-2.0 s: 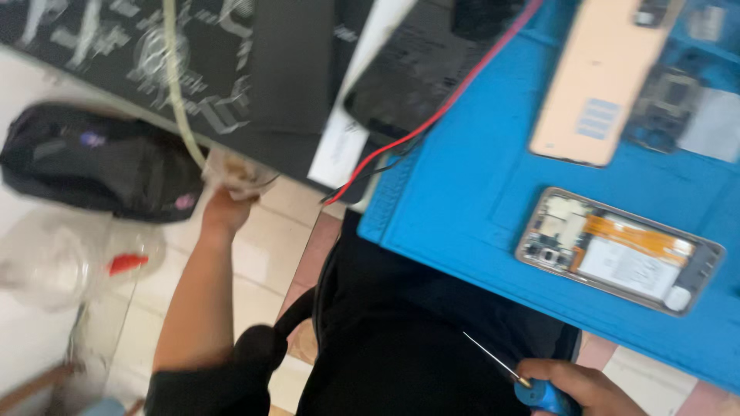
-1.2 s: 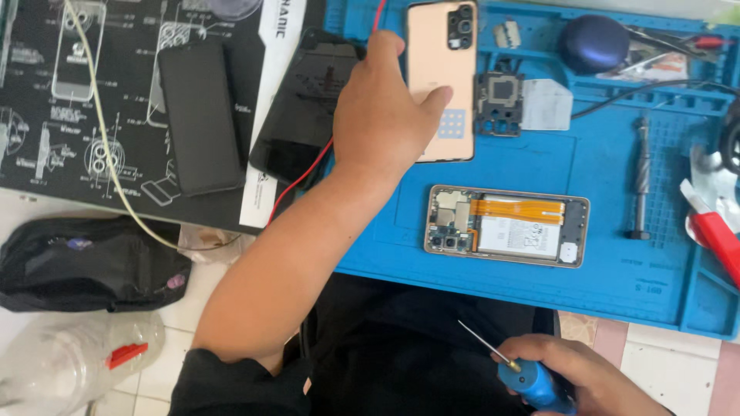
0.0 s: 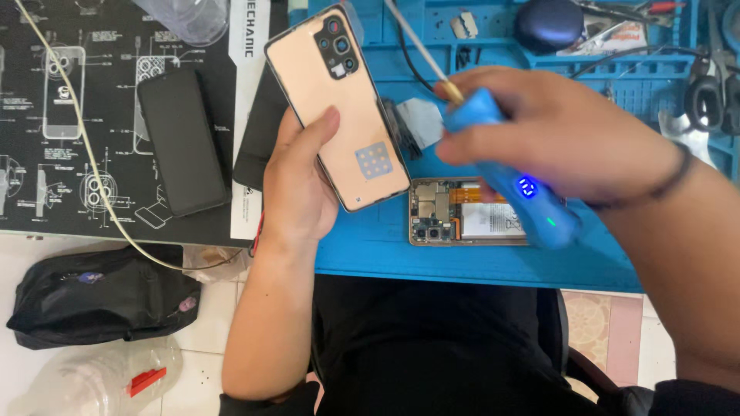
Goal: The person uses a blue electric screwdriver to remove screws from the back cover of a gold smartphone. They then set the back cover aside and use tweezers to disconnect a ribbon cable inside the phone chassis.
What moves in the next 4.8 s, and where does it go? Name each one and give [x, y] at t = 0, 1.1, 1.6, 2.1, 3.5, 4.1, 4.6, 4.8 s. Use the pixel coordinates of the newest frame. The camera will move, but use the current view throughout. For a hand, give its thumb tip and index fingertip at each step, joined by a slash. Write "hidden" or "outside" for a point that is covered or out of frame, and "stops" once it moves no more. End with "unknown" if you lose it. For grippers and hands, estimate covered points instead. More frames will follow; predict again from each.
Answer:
gold phone back cover: [338, 107] [336, 176] [346, 265] [252, 251] [382, 260] [393, 285] [389, 330] [396, 315]
blue electric screwdriver: [509, 168] [490, 139] stops
small piece of clear tape: hidden [345, 97] hidden hidden hidden [450, 246] [532, 214] [467, 252]
black motherboard cover with grey sheet: [410, 125] [360, 172] stops
left hand: [327, 118]/[337, 90] [325, 186]/[318, 157] [372, 277]/[371, 235] [246, 258]/[280, 250] [373, 271]/[381, 235] [376, 293]/[392, 249] [373, 331]/[399, 286] [379, 319]/[400, 275]
right hand: [463, 158]/[463, 113] [419, 144]/[419, 118] [444, 294]/[435, 262] [642, 298]/[673, 285] [569, 279]/[555, 254] [446, 275]/[452, 261] [514, 236]/[521, 226] [472, 301]/[471, 268]

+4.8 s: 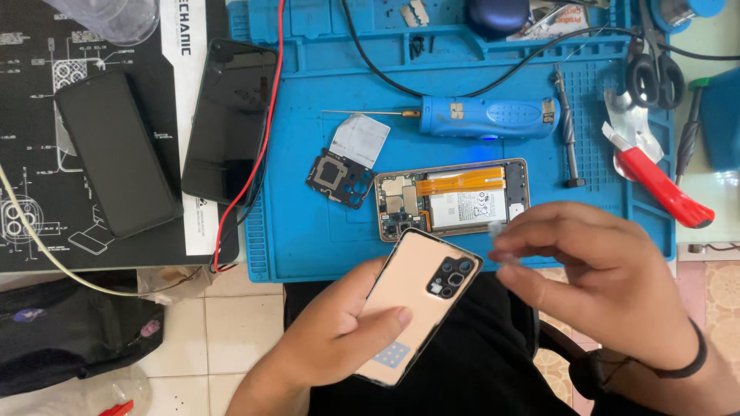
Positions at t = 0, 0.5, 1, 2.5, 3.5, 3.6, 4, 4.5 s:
gold phone back cover: [413, 307] [414, 303] [288, 181] [279, 167] stops
small piece of clear tape: [498, 230] [480, 261] [467, 283] hidden hidden hidden hidden hidden
left hand: [404, 313]/[417, 264] [405, 316]/[411, 262] [287, 201]/[235, 143] [145, 257]/[144, 265] [181, 236]/[171, 247] [180, 240]/[169, 252] [173, 252]/[160, 266] [162, 279]/[166, 276]
right hand: [510, 280]/[506, 246] [487, 245]/[492, 233] [477, 304]/[480, 271] [369, 344]/[361, 312] [366, 344]/[354, 314] [368, 339]/[356, 310] [374, 343]/[360, 310] [464, 232]/[471, 197]

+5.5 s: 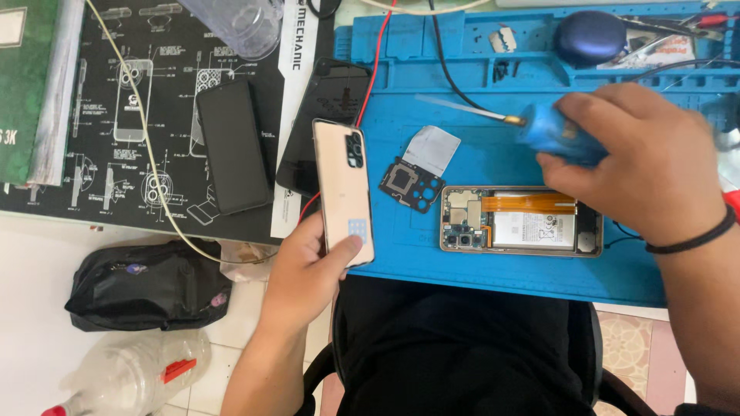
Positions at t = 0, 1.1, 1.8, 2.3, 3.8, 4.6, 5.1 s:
gold phone back cover: [343, 193] [380, 151] [391, 153] [381, 156] [350, 199] [376, 205] [359, 195]
blue electric screwdriver: [578, 139] [537, 331] [523, 333] [499, 341] [482, 350] [488, 347] [495, 344]
left hand: [355, 240]/[345, 202] [338, 195]/[420, 171] [321, 203]/[431, 183] [330, 205]/[435, 187] [323, 230]/[401, 186] [355, 238]/[423, 181] [336, 223]/[397, 168]
right hand: [550, 157]/[568, 104] [513, 347]/[522, 295] [496, 349]/[504, 294] [479, 358]/[479, 308] [465, 364]/[464, 318] [469, 362]/[467, 315] [474, 359]/[474, 314]

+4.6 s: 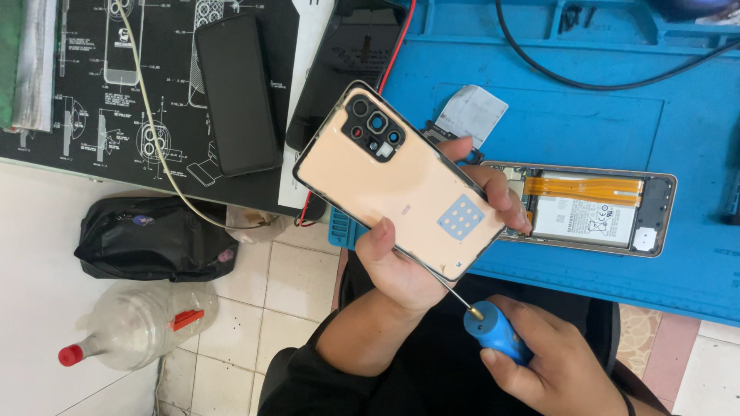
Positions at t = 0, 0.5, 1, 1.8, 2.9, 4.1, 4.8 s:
gold phone back cover: [400, 185] [379, 171] [414, 187] [429, 196] [483, 207] [525, 200] [521, 189]
blue electric screwdriver: [501, 335] [506, 331] [526, 329] [535, 319] [524, 310] [627, 299] [576, 311]
left hand: [374, 225]/[461, 160] [353, 205]/[430, 142] [415, 225]/[471, 153] [290, 199]/[423, 149] [358, 204]/[488, 176] [448, 232]/[488, 151] [436, 217]/[474, 144]
right hand: [485, 358]/[486, 305] [489, 352]/[492, 303] [543, 333]/[498, 284] [514, 340]/[525, 290] [506, 334]/[512, 278] [620, 300]/[610, 244] [554, 333]/[574, 279]

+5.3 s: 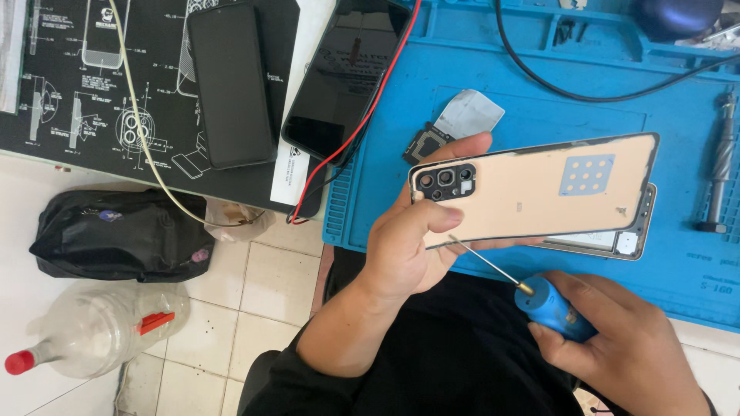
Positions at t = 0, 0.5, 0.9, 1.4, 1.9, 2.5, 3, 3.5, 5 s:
gold phone back cover: [532, 192] [532, 182] [538, 179] [534, 174] [531, 169] [521, 165] [509, 163] [558, 195] [419, 124]
blue electric screwdriver: [556, 310] [551, 308] [549, 308] [545, 308] [546, 305] [541, 308] [568, 306] [606, 275] [573, 310]
left hand: [446, 218]/[481, 143] [447, 211]/[480, 143] [452, 209]/[483, 139] [451, 208]/[477, 140] [450, 209]/[473, 138] [440, 205]/[460, 134] [432, 210]/[448, 131] [472, 221]/[489, 183] [414, 142]/[486, 158]
right hand: [537, 332]/[551, 283] [532, 330]/[549, 279] [530, 330]/[544, 279] [528, 332]/[541, 282] [529, 329]/[543, 278] [526, 329]/[541, 279] [550, 333]/[556, 279] [610, 273]/[599, 227] [553, 329]/[572, 280]

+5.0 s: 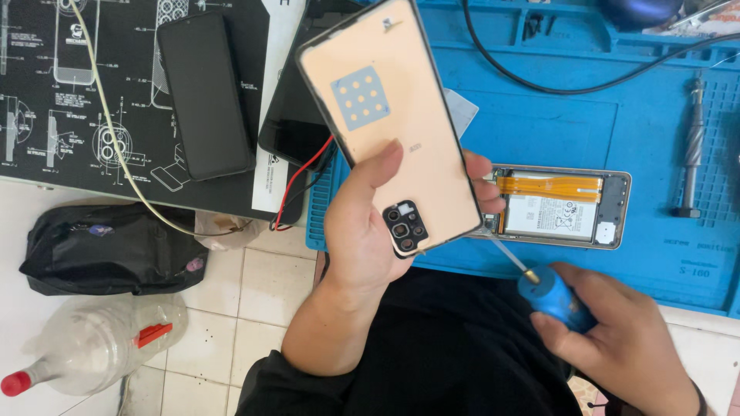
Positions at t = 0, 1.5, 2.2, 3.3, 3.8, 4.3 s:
blue electric screwdriver: [558, 300] [543, 304] [537, 308] [535, 308] stops
left hand: [384, 145]/[456, 158] [335, 139]/[442, 153] [329, 140]/[441, 154] [333, 144]/[443, 164] [337, 143]/[452, 166] [341, 141]/[453, 162]
right hand: [540, 321]/[556, 271] [528, 324]/[540, 279] [525, 329]/[534, 282] [523, 328]/[533, 282] [523, 333]/[529, 283] [518, 331]/[526, 282]

